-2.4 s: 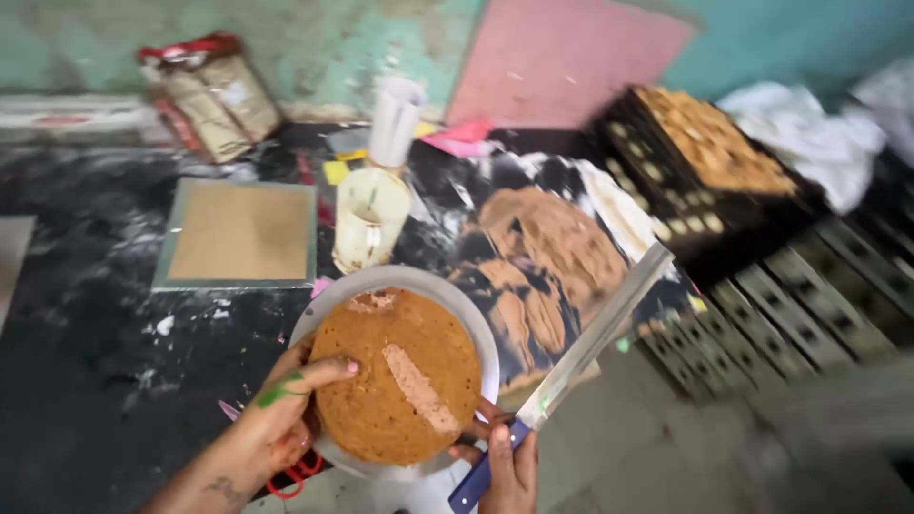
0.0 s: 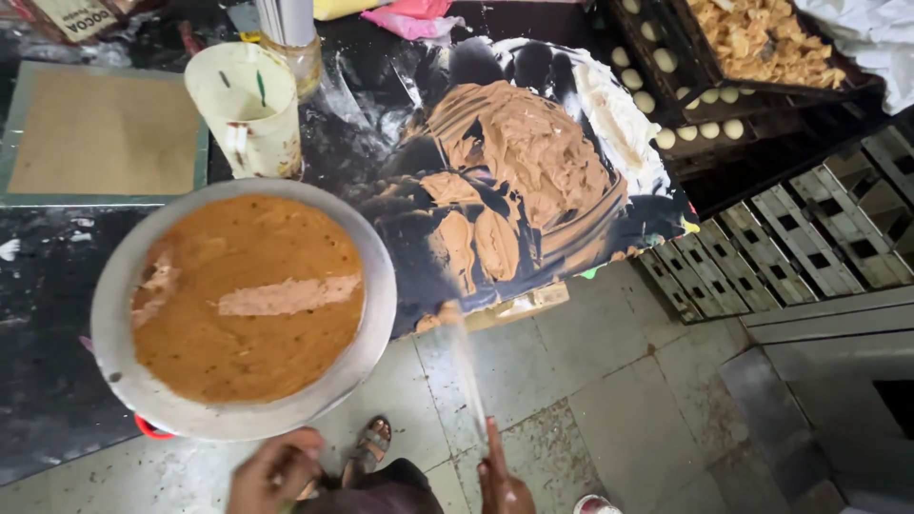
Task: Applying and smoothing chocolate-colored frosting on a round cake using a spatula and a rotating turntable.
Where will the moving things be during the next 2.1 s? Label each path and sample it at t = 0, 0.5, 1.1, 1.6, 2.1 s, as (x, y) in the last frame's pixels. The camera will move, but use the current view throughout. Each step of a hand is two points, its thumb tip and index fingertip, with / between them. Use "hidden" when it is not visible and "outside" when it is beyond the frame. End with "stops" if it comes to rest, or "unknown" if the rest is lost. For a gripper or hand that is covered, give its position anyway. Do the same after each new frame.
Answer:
long metal spatula with blue handle: (473, 393) (496, 361) (495, 318) (466, 338) (515, 318)
right hand: (488, 461)/(501, 423) (487, 424)/(494, 385) (502, 373)/(510, 343) (486, 397)/(476, 370) (519, 371)/(537, 339)

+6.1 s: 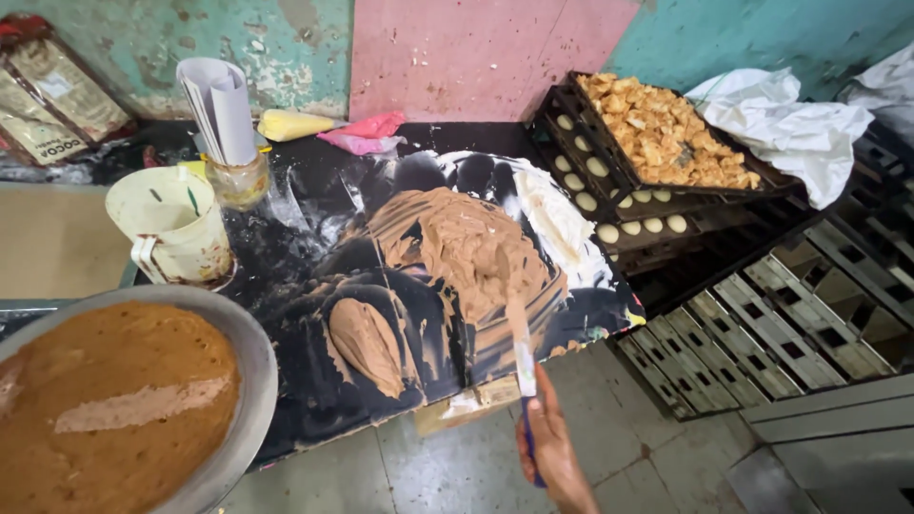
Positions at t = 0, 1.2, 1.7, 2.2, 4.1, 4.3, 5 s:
long metal spatula with blue handle: (523, 364) (351, 415) (461, 398) (430, 415) (397, 436) (353, 416) (427, 433)
right hand: (532, 402)/(538, 369) (352, 458)/(372, 409) (464, 458)/(470, 416) (433, 469)/(455, 432) (389, 493)/(409, 448) (354, 464)/(380, 415) outside/(445, 471)

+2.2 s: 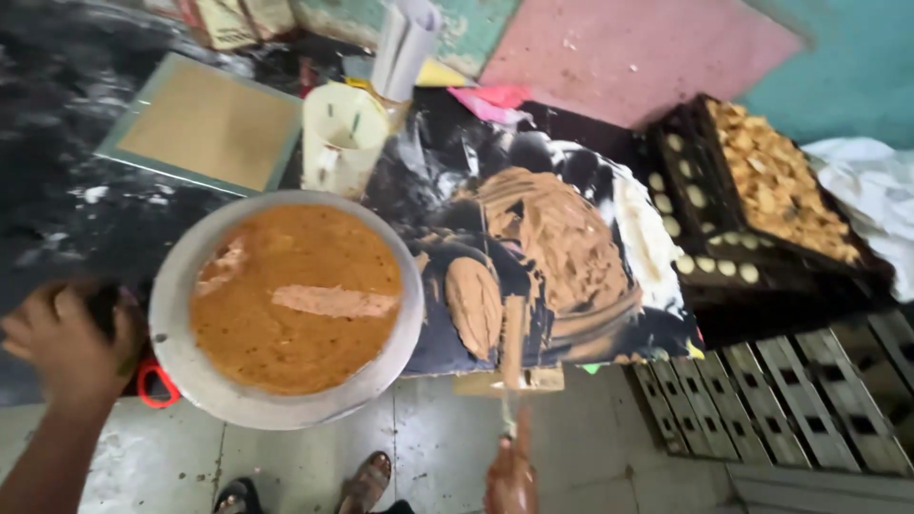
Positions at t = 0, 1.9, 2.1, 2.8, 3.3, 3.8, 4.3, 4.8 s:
long metal spatula with blue handle: (510, 393) (480, 401) (451, 371) (506, 407) (498, 407) (426, 431) (460, 357) (455, 379)
left hand: (117, 322)/(90, 311) (92, 340)/(67, 332) (120, 342)/(99, 334) (111, 329)/(94, 327) (115, 342)/(99, 337) (104, 345)/(94, 341) (116, 343)/(97, 340) (107, 348)/(89, 330)
right hand: (505, 441)/(527, 414) (465, 449)/(487, 415) (446, 414)/(474, 378) (507, 486)/(515, 447) (504, 472)/(519, 435) (440, 475)/(446, 431) (482, 441)/(473, 390) (464, 418)/(454, 442)

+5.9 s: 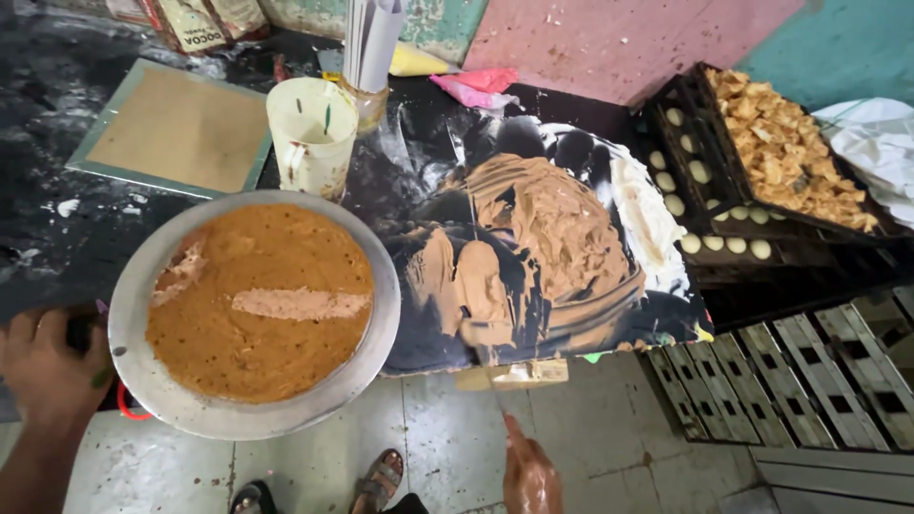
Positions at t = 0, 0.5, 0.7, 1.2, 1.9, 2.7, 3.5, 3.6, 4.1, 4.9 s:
round sponge cake: (260, 301) (260, 301) (260, 301) (264, 307) (277, 307) (253, 321) (264, 318) (268, 320) (262, 302) (270, 313)
round metal cake turntable: (253, 316) (253, 316) (253, 316) (266, 318) (269, 318) (246, 332) (257, 328) (257, 331) (256, 320) (269, 327)
long metal spatula with blue handle: (497, 383) (453, 395) (461, 408) (468, 360) (384, 372) (523, 374) (465, 374) (484, 378) (415, 321) (513, 269)
left hand: (83, 335)/(77, 332) (66, 340)/(57, 336) (63, 338)/(52, 336) (110, 363)/(180, 355) (236, 430)/(257, 413) (100, 332)/(131, 327) (132, 394)/(168, 372) (151, 418)/(180, 392) (134, 373)/(165, 352) (249, 457)/(254, 438)
right hand: (520, 439)/(520, 412) (475, 406)/(465, 390) (485, 428)/(465, 417) (519, 411)/(503, 390) (453, 394)/(455, 398) (526, 426)/(529, 402) (487, 389)/(469, 378) (507, 390)/(487, 378) (443, 361)/(428, 330) (526, 337)/(525, 304)

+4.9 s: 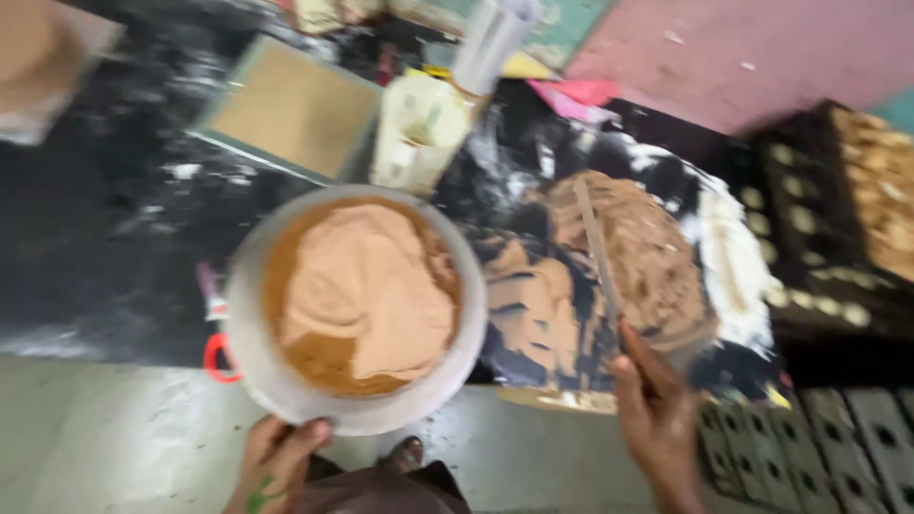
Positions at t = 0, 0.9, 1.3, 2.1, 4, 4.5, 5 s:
round sponge cake: (361, 297) (337, 290) (368, 298) (366, 300) hidden hidden (288, 314)
round metal cake turntable: (357, 310) (331, 307) (366, 313) (360, 309) hidden hidden (283, 318)
long metal spatula with blue handle: (607, 293) (522, 406) (462, 377) (500, 349) (623, 290) (623, 383) (560, 422)
left hand: (316, 427)/(320, 408) (219, 349)/(242, 322) (236, 333)/(269, 318) (307, 433)/(316, 398) unknown
right hand: (609, 367)/(614, 333) (553, 427)/(535, 419) (545, 432)/(528, 391) (523, 392)/(535, 391) (617, 308)/(615, 317) (632, 433)/(610, 456) (552, 479)/(556, 467)

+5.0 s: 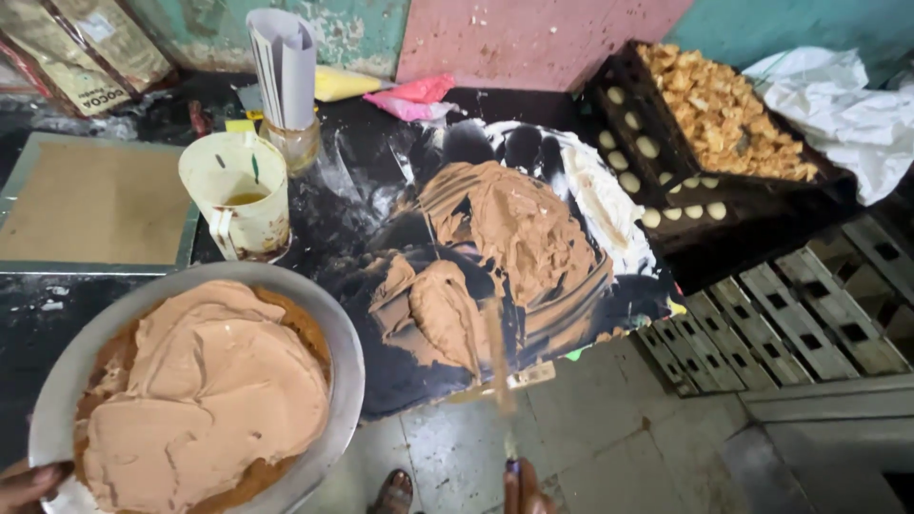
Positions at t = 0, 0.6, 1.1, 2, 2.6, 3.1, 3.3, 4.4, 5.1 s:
round sponge cake: (201, 400) (238, 384) (229, 376) (237, 372) (222, 371) (227, 376) (224, 382) hidden (220, 387)
round metal cake turntable: (196, 405) (231, 394) (223, 388) (230, 383) (217, 383) (221, 386) (219, 389) hidden (215, 393)
long metal spatula with blue handle: (506, 411) (422, 394) (482, 354) (414, 388) (465, 365) (479, 351) (494, 357) (485, 376) (424, 375)
left hand: (4, 466)/(52, 436) (98, 441)/(137, 405) (80, 441)/(127, 421) (84, 445)/(131, 423) (73, 451)/(121, 433) (99, 464)/(132, 426) (90, 470)/(122, 440) unknown
right hand: (511, 468)/(513, 455) (441, 432)/(447, 441) (484, 433)/(497, 397) (430, 432)/(440, 443) (477, 424)/(483, 385) (496, 392)/(487, 370) (457, 401)/(451, 381) (486, 404)/(484, 393) (471, 412)/(452, 390)

